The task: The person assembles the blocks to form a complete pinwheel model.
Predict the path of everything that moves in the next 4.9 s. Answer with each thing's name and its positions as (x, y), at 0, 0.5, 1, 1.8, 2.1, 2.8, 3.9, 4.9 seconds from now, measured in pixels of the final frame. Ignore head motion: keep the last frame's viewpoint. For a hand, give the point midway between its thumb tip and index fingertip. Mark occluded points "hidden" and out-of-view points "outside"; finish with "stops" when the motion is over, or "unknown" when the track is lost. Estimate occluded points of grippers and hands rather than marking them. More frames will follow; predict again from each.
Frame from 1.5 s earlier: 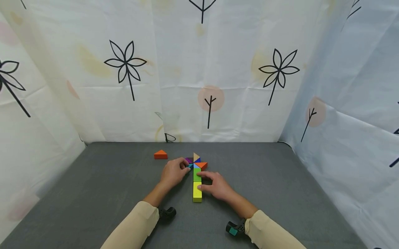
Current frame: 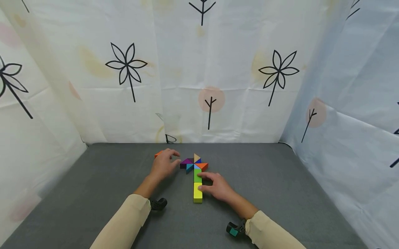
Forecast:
orange triangular block: (158, 154) (161, 156) (164, 157) (165, 156) (168, 155) (173, 163) (183, 176) (190, 174)
left hand: (178, 159) (172, 157) (167, 156) (163, 155) (166, 155) (174, 165) (184, 178) (190, 181)

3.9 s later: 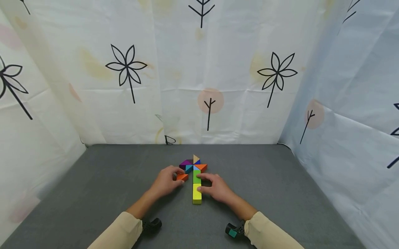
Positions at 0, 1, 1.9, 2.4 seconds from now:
orange triangular block: (182, 177) (189, 175) stops

